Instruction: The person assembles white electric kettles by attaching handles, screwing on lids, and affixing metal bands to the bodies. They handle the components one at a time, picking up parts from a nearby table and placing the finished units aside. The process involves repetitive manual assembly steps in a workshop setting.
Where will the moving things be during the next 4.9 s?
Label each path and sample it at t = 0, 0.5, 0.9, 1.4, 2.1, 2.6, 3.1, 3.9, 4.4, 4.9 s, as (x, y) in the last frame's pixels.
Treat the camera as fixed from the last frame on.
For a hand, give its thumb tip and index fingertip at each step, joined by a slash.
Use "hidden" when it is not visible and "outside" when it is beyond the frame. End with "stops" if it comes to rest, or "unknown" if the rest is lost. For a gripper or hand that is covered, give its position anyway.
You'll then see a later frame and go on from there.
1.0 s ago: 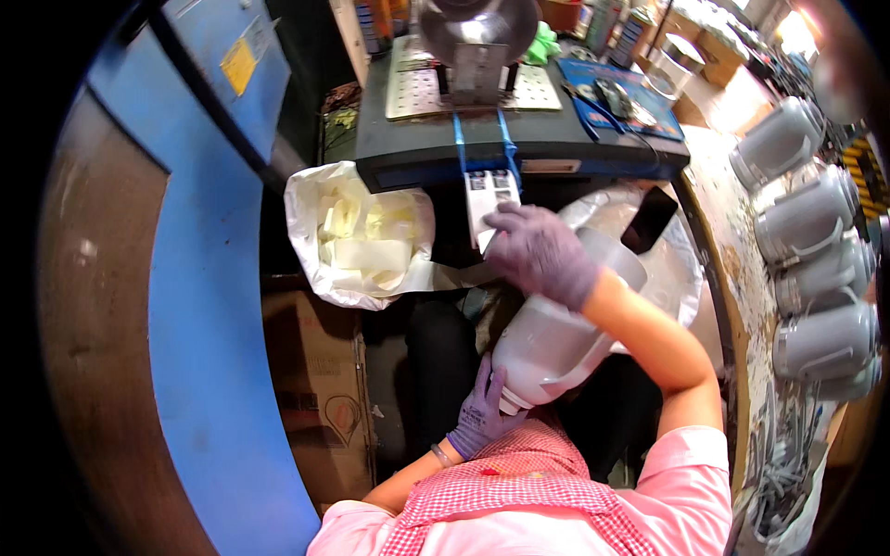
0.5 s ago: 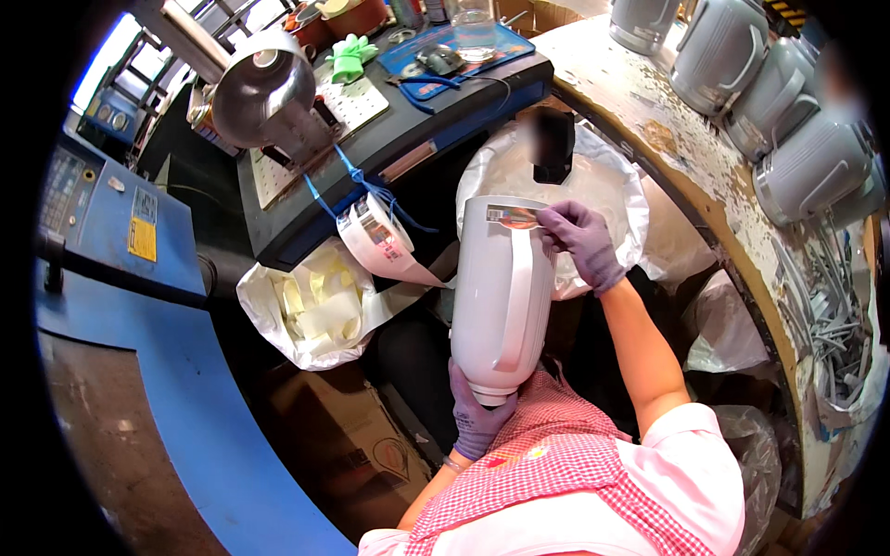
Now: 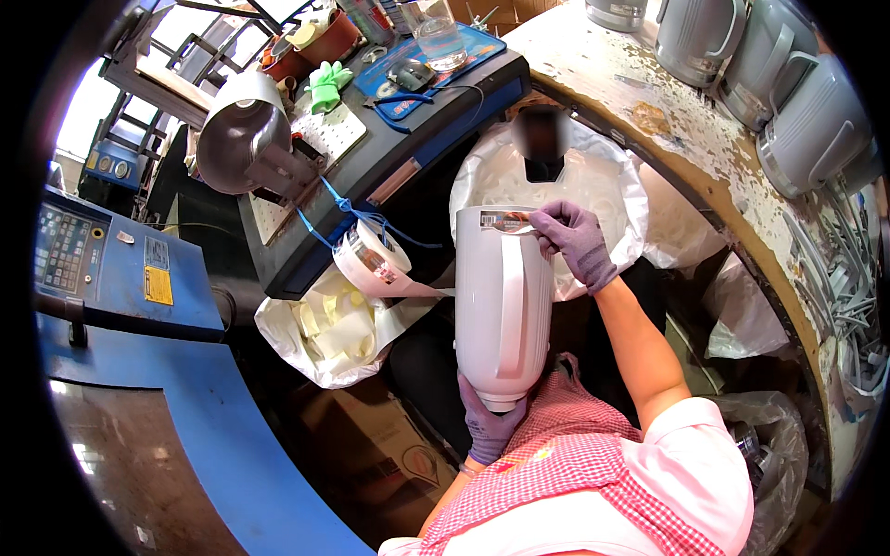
white kettle body: (502, 306) (504, 305) (511, 307) (454, 326) (269, 61) (243, 131) stops
white kettle body: (243, 135) (243, 135) (243, 135) (243, 135) (170, 227) (240, 379) (485, 411) (525, 412) (576, 423) (591, 432)
small printed label sticker: (506, 220) (511, 222) (533, 224) hidden hidden hidden hidden hidden hidden hidden
left hand: (523, 398)/(457, 374) (523, 397)/(458, 373) (516, 395)/(462, 376) (258, 362)/(273, 319) (215, 265)/(205, 264) (347, 438)/(326, 414) (338, 411)/(355, 289) (377, 443)/(321, 352) (459, 449)/(407, 343) (538, 438)/(496, 368)
right hand: (536, 213)/(537, 219) (551, 214)/(566, 210) (501, 203)/(527, 208) (609, 260)/(590, 231) (329, 52)/(330, 54) (275, 132)/(285, 80) (526, 395)/(482, 319) (850, 291)/(861, 315) (857, 272)/(865, 265) (868, 260)/(863, 235)

